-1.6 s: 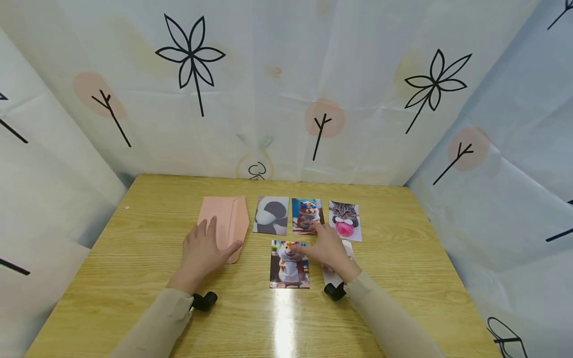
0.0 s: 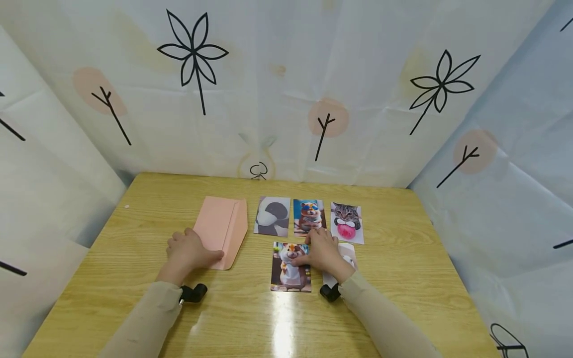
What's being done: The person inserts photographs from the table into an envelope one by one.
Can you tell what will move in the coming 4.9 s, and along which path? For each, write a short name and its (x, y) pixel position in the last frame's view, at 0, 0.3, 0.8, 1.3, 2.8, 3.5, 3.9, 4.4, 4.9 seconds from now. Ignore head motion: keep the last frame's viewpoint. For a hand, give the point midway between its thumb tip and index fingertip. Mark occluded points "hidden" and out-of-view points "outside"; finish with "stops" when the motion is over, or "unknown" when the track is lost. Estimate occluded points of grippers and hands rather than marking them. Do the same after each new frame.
pink envelope: (219, 231) (220, 228) (247, 215) (243, 217) (245, 220) (244, 219) (249, 219) stops
photo of hamster in white apron: (291, 266) (291, 267) (292, 266) (294, 244) (287, 210) (272, 219) (269, 224) (267, 224) (263, 225)
left hand: (202, 247) (203, 245) (225, 228) (220, 229) (224, 233) (224, 234) (229, 234) stops
right hand: (298, 255) (297, 255) (300, 244) (308, 224) (305, 206) (291, 211) (286, 211) stops

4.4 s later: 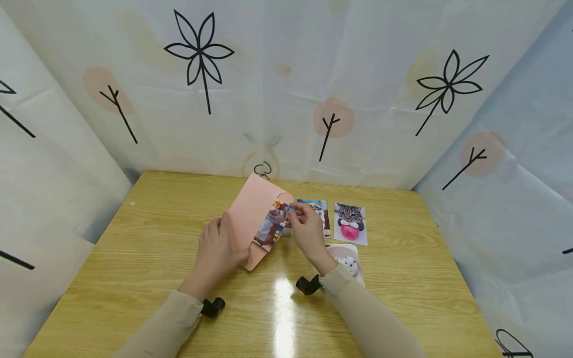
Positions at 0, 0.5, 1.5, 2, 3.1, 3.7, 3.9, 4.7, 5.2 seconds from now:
photo of hamster in white apron: (270, 224) (267, 224) (255, 225) stops
pale photo of white plush animal: (346, 267) (346, 267) (346, 267) (346, 267) (346, 267) (346, 267) (341, 272) (340, 266) (322, 230)
right hand: (287, 209) (286, 210) (276, 212) (314, 228) (345, 251) (344, 255) (345, 256) (348, 239) (346, 216)

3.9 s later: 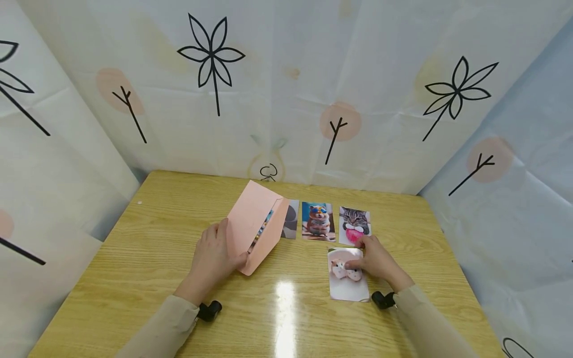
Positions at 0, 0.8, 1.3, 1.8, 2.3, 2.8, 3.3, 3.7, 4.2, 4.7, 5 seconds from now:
photo of hamster in white apron: (260, 230) (260, 230) (260, 230) (263, 231) (264, 234) (263, 236) (259, 244) hidden hidden hidden hidden
pale photo of white plush animal: (347, 274) (347, 268) (329, 232) (317, 219) (307, 218) (304, 219) (287, 225) (278, 231) (278, 236) (272, 236) (272, 234)
right hand: (350, 259) (354, 242) (352, 219) (342, 210) (331, 210) (329, 211) (308, 214) (297, 220) (296, 223) (288, 218) (288, 220)

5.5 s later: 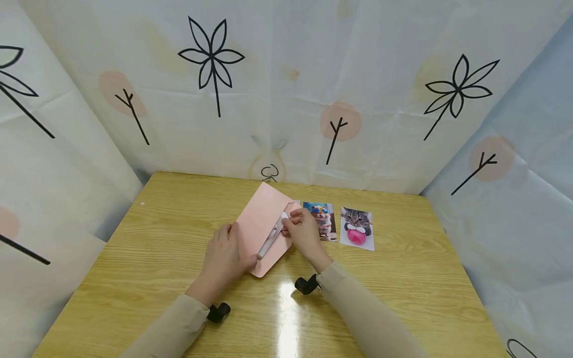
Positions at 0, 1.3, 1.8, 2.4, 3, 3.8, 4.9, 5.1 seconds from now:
pink envelope: (264, 228) (255, 228) (252, 228) stops
pale photo of white plush animal: (269, 238) (263, 232) (260, 232) stops
left hand: (243, 241) (237, 241) (234, 242) stops
right hand: (284, 218) (302, 217) (326, 217) (348, 218) (361, 221) (363, 230) (373, 230) (375, 231)

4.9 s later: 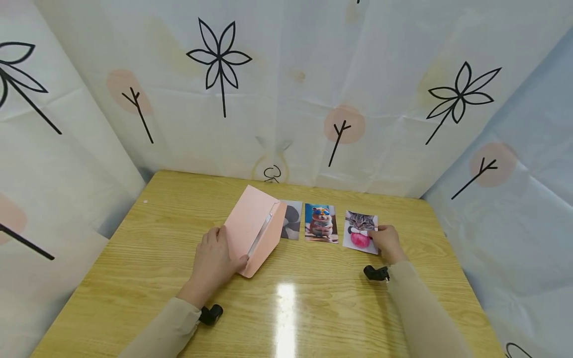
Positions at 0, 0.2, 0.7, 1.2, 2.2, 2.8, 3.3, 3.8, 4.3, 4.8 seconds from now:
photo of tabby cat with pink ball: (361, 232) (361, 233) (357, 222) (355, 208) (310, 207) (305, 212) (305, 208) (304, 208) (299, 212) (293, 217)
right hand: (374, 232) (376, 233) (371, 219) (369, 209) (321, 214) (315, 219) (317, 214) (311, 216) (303, 221) (301, 226)

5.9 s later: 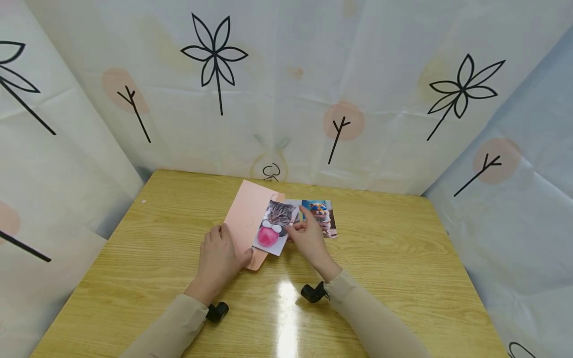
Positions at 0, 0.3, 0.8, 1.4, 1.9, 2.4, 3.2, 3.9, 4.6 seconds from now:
photo of tabby cat with pink ball: (275, 228) (271, 227) (268, 229) (262, 230) (261, 233) (257, 228) (254, 230) stops
right hand: (291, 216) (285, 213) (278, 220) (266, 222) (262, 223) (256, 228) (296, 215) (325, 218) (328, 226)

